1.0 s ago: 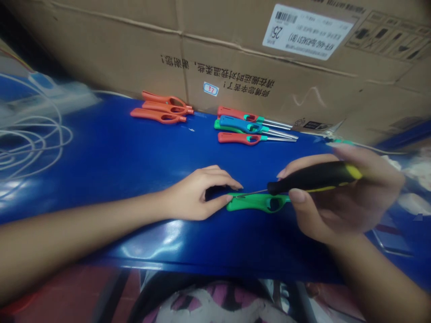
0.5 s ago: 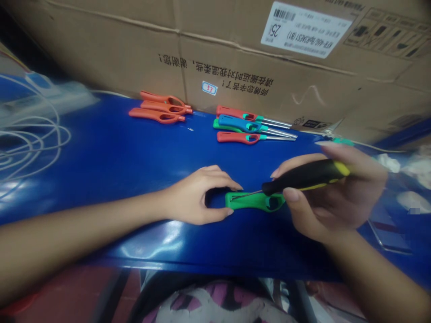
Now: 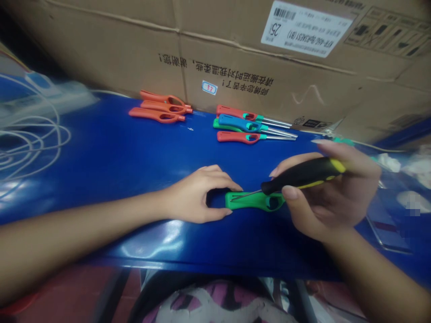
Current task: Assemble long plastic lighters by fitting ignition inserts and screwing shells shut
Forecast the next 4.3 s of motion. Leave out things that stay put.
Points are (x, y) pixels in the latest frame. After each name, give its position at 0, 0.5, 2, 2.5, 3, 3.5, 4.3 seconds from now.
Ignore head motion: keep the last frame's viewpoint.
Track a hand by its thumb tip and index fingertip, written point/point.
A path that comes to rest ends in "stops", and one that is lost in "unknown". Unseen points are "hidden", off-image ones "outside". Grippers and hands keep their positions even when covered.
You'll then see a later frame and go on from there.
black and yellow screwdriver: (297, 177) (289, 178) (285, 175) (281, 163) (290, 174) (288, 181) (286, 180)
left hand: (231, 212)/(244, 193) (232, 211)/(246, 194) (246, 206)/(253, 196) (246, 206)/(253, 194) (246, 206)/(255, 192) (245, 206)/(253, 194) (245, 206)/(252, 195)
right hand: (278, 187)/(324, 145) (274, 189)/(312, 150) (276, 180)/(278, 150) (290, 171)/(274, 136) (286, 182)/(284, 150) (289, 177)/(285, 146) (288, 176)/(286, 146)

